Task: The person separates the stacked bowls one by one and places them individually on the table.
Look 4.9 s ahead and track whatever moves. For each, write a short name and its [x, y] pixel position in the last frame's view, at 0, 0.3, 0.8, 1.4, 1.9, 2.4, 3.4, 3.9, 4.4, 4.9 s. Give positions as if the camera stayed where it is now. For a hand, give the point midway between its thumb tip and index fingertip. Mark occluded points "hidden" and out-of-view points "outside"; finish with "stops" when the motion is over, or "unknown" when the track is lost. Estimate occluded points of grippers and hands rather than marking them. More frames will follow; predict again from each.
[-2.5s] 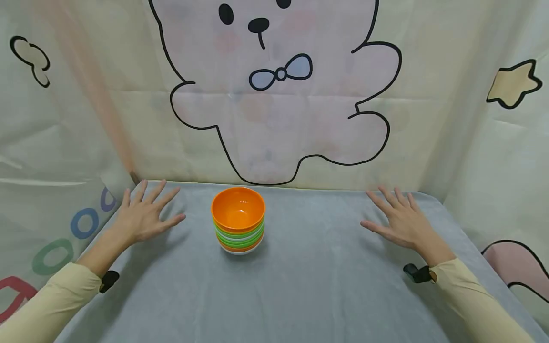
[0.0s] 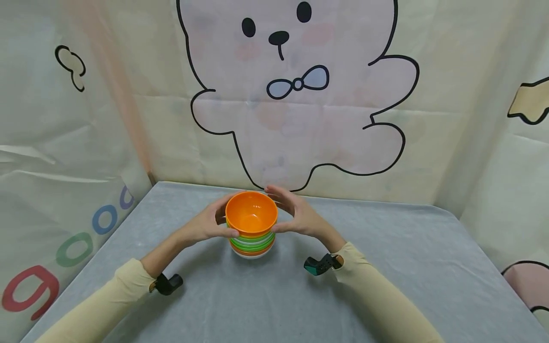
orange plastic bowl: [251, 213] [251, 213] [252, 213] [253, 213] [269, 197] [291, 191] [314, 194] [313, 198] [311, 202] [312, 202]
right hand: [271, 206] [263, 209] [258, 211] [259, 209] [275, 196] [296, 190] [320, 192] [319, 196] [317, 201] [320, 201]

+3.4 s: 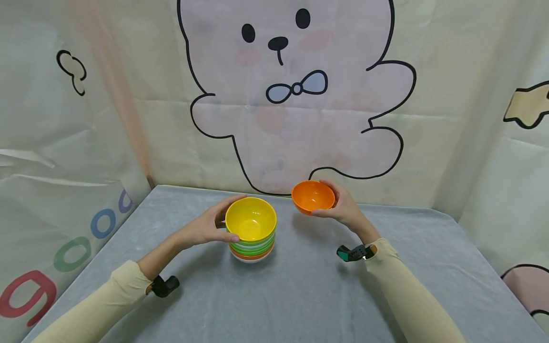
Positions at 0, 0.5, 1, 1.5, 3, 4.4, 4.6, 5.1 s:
right hand: [319, 196] [318, 199] [316, 204] [319, 204] [337, 204] [292, 209] [286, 210] [273, 214]

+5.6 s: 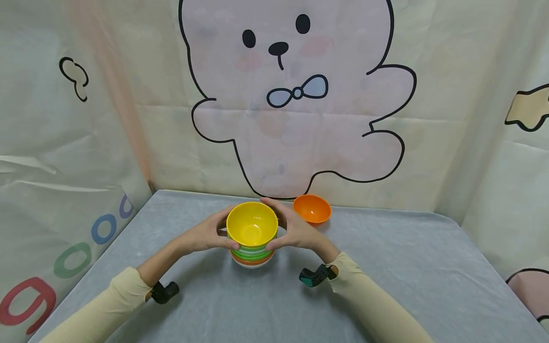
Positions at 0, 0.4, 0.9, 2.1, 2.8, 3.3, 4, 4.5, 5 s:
yellow plastic bowl: [252, 224] [252, 224] [252, 224] [269, 210] [284, 203] [297, 204] [319, 209] [333, 211] [346, 211]
right hand: [264, 221] [259, 222] [259, 222] [276, 209] [291, 201] [304, 202] [326, 207] [340, 209] [354, 210]

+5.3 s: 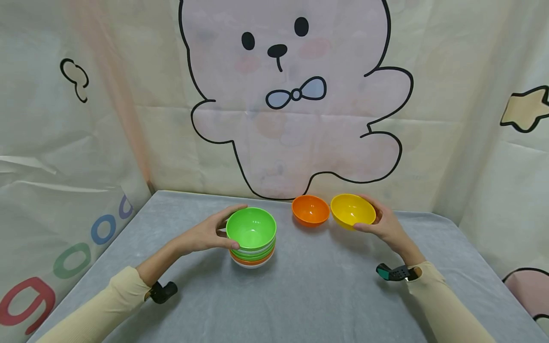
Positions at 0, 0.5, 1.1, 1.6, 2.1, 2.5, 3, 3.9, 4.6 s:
right hand: [360, 210] [360, 212] [360, 214] [364, 214] [376, 212] [382, 210] [374, 215] [345, 224] [318, 230]

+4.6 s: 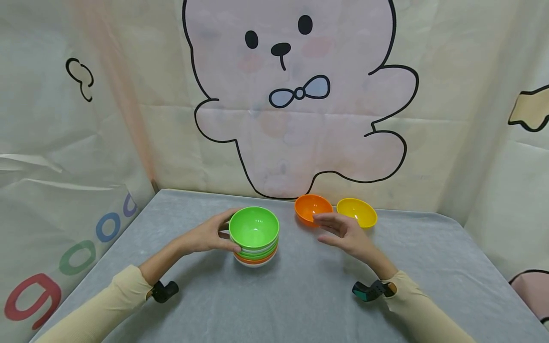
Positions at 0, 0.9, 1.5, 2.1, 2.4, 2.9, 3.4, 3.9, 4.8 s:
green plastic bowl: [254, 228] [254, 228] [254, 228] [254, 228] [254, 228] [254, 227] [257, 222] [272, 209] [299, 216]
right hand: [321, 230] [292, 224] [275, 224] [264, 226] [261, 225] [261, 226] [264, 218] [278, 208] [306, 215]

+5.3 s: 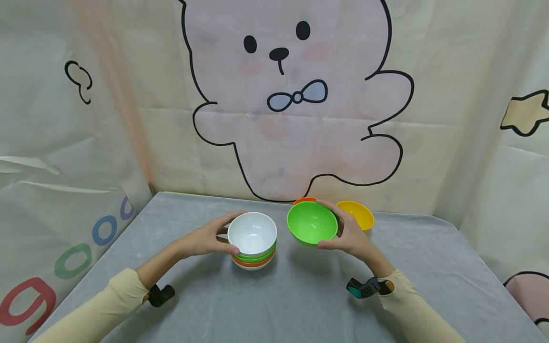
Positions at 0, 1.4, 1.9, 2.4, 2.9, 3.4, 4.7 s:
green plastic bowl: [312, 224] [362, 232] [385, 233] [404, 232] [405, 231] [399, 225] [397, 225]
right hand: [319, 223] [371, 231] [394, 234] [414, 232] [414, 231] [409, 224] [426, 226]

